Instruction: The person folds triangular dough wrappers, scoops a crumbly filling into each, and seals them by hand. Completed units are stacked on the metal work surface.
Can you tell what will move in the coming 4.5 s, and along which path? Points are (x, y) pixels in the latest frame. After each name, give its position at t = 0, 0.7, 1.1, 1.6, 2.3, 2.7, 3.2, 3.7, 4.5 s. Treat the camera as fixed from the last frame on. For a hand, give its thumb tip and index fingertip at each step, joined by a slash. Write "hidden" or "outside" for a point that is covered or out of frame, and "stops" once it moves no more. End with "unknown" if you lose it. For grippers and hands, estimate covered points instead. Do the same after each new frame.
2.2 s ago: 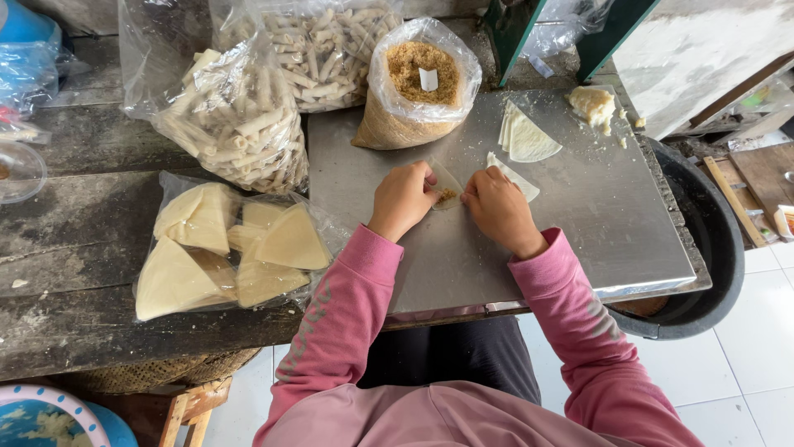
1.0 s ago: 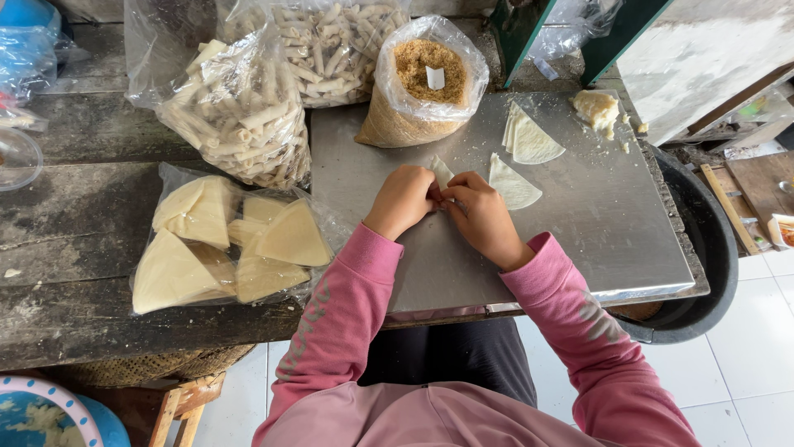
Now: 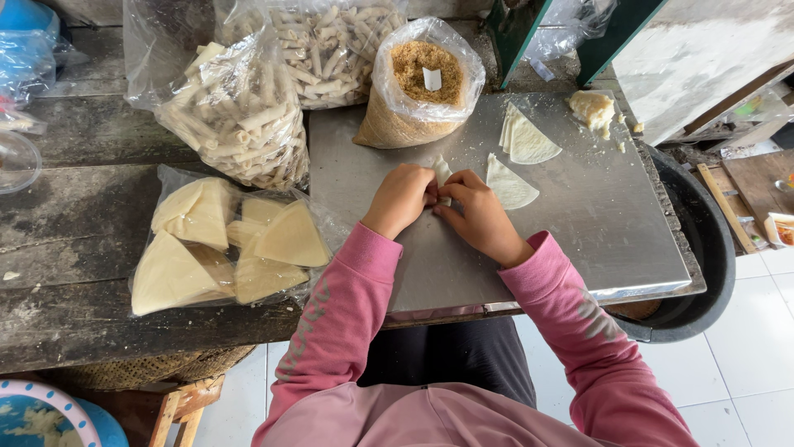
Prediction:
triangular dough wrapper: (442, 181) (441, 180) (435, 180) (438, 178) (438, 177) (437, 181) (434, 180) (437, 178) (438, 162)
left hand: (433, 197)/(430, 192) (435, 196)/(431, 191) (428, 183)/(424, 176) (435, 189)/(427, 185) (441, 179)/(429, 180) (435, 182)/(428, 177) (436, 180)/(428, 177) (436, 180)/(425, 178) (439, 168)/(427, 163)
right hand: (441, 210)/(440, 195) (442, 203)/(442, 193) (436, 191)/(445, 184) (439, 190)/(444, 185) (442, 180)/(446, 176) (443, 188)/(446, 178) (443, 178)/(444, 173) (446, 180)/(446, 172) (492, 166)/(466, 145)

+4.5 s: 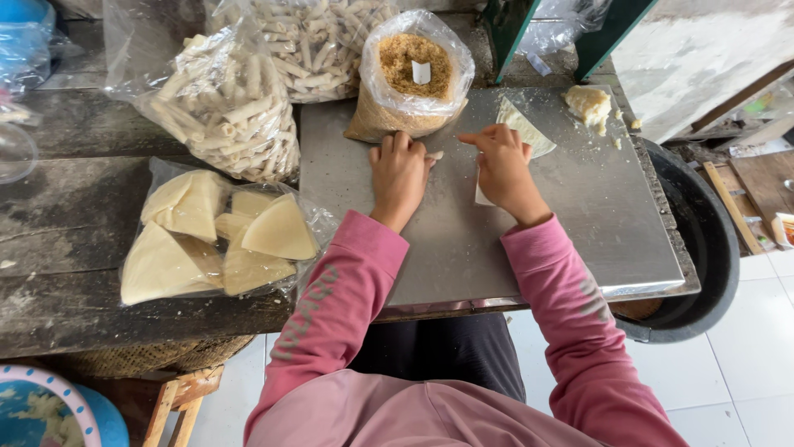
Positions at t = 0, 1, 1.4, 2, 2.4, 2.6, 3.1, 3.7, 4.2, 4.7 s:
small white plastic scoop: (421, 72) (421, 72) (415, 72) (404, 54) (402, 62) (428, 58) (461, 187) (458, 199) (473, 80) (410, 76)
triangular dough wrapper: (483, 192) (483, 192) (483, 192) (417, 201) (418, 205) (424, 207) (446, 206) (446, 200) (447, 206) (438, 195)
left hand: (434, 163)/(422, 157) (441, 194)/(426, 190) (443, 200)/(428, 195) (439, 194)/(428, 194) (440, 196)/(429, 191) (436, 195)/(428, 190) (433, 200)/(425, 184) (435, 200)/(428, 183) (441, 195)/(437, 183) (445, 197)/(445, 184)
right hand: (487, 160)/(461, 139) (468, 133)/(467, 131) (411, 78)/(402, 52) (409, 38)/(406, 30) (411, 47)/(413, 39) (440, 46)/(440, 37) (469, 176)/(467, 168) (469, 196)/(461, 187) (490, 68)/(494, 66) (479, 185)/(487, 171)

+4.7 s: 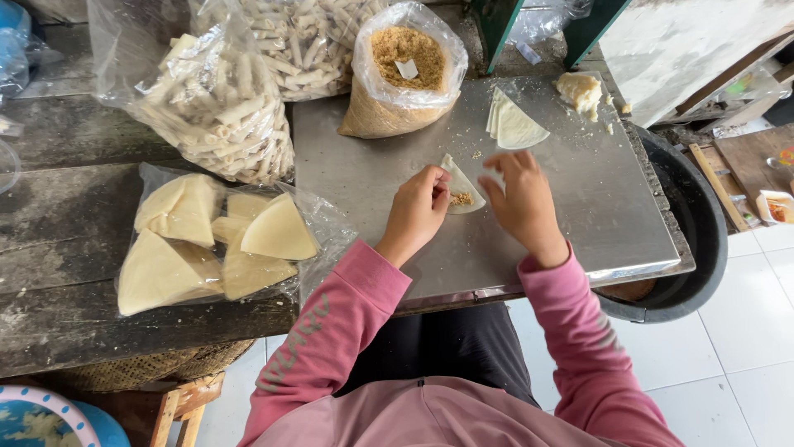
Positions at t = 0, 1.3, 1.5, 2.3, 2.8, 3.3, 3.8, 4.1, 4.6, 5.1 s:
triangular dough wrapper: (460, 190) (453, 181) (451, 184) (451, 183) (453, 177) (453, 178) (449, 176) (449, 178) (450, 158) hidden
triangular dough wrapper: (520, 125) (520, 125) (520, 125) (520, 125) (520, 125) (520, 125) (520, 125) (520, 125) (520, 125) (506, 117)
left hand: (446, 191)/(445, 178) (446, 197)/(442, 192) (448, 192)/(442, 185) (452, 191)/(435, 187) (450, 184)/(438, 180) (447, 179)/(440, 176) (443, 179)/(440, 178) (439, 172)/(434, 161) (445, 166)/(445, 151) (252, 51)/(253, 14)
right hand: (480, 178)/(487, 163) (460, 201)/(457, 195) (457, 187)/(458, 186) (458, 185)/(468, 181) (457, 181)/(465, 176) (461, 178)/(462, 172) (457, 178)/(457, 172) (469, 181)/(453, 175) (474, 156)/(451, 123) (513, 140)/(493, 110)

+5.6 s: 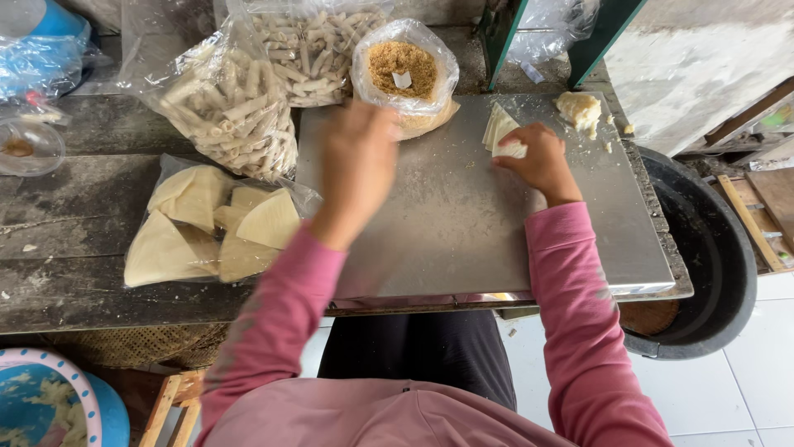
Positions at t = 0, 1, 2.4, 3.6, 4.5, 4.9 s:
small white plastic scoop: (402, 79) (402, 79) (400, 57) (406, 70) (440, 185) (447, 186)
triangular dough wrapper: (511, 142) (450, 152) (440, 183) stops
left hand: (384, 134)/(388, 127) (426, 153)/(434, 161) (416, 176)/(419, 166) (425, 189)/(418, 170) stops
right hand: (499, 157)/(507, 142) (449, 172)/(443, 167) (414, 47)/(406, 37) (413, 58)/(414, 52) (449, 175)/(446, 171) (453, 182)/(447, 175)

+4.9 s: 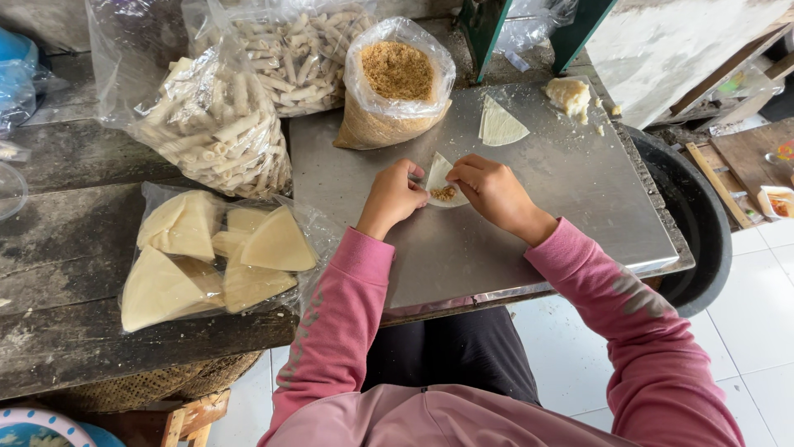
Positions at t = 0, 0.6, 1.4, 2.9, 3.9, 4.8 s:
small white plastic scoop: (452, 187) (411, 61) (386, 85) stops
left hand: (423, 195)/(419, 175) (437, 189)/(428, 172) (440, 190)/(437, 179) (439, 186)/(435, 182) (435, 176)/(425, 175) (432, 182)/(425, 178)
right hand: (457, 183)/(451, 177) (440, 33)/(438, 20) (463, 188)/(468, 186) (445, 188)/(451, 182) (445, 179)/(452, 173) (445, 177)/(447, 171)

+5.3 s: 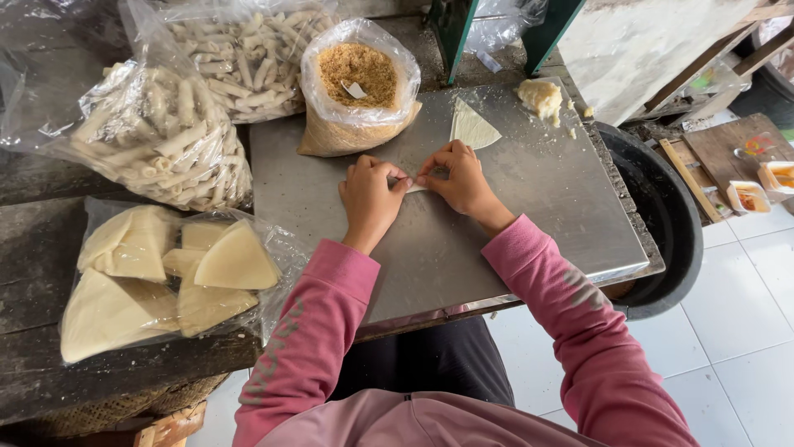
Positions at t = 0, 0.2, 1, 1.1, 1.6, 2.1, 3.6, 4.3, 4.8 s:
triangular dough wrapper: (412, 184) (412, 185) (399, 173) (400, 170) (387, 139) hidden hidden hidden hidden
triangular dough wrapper: (474, 128) (474, 128) (474, 128) (474, 128) (467, 128) (461, 129) (431, 171) (410, 207) (404, 210)
triangular dough wrapper: hidden hidden hidden hidden hidden hidden (481, 121) (458, 178) (444, 188)
left hand: (408, 183)/(402, 182) (407, 186)/(403, 183) (394, 169)/(394, 164) (394, 169)/(395, 162) (388, 146)/(375, 144) (116, 53)/(75, 42) (416, 168)/(412, 167) (396, 207)/(386, 202) (391, 203)/(383, 201)
right hand: (419, 183)/(423, 175) (418, 186)/(420, 177) (426, 182)/(403, 163) (431, 177)/(400, 156) (464, 155)/(470, 141) (461, 150)/(461, 143) (485, 117)/(482, 114) (445, 139)/(445, 134) (351, 100)/(331, 85)

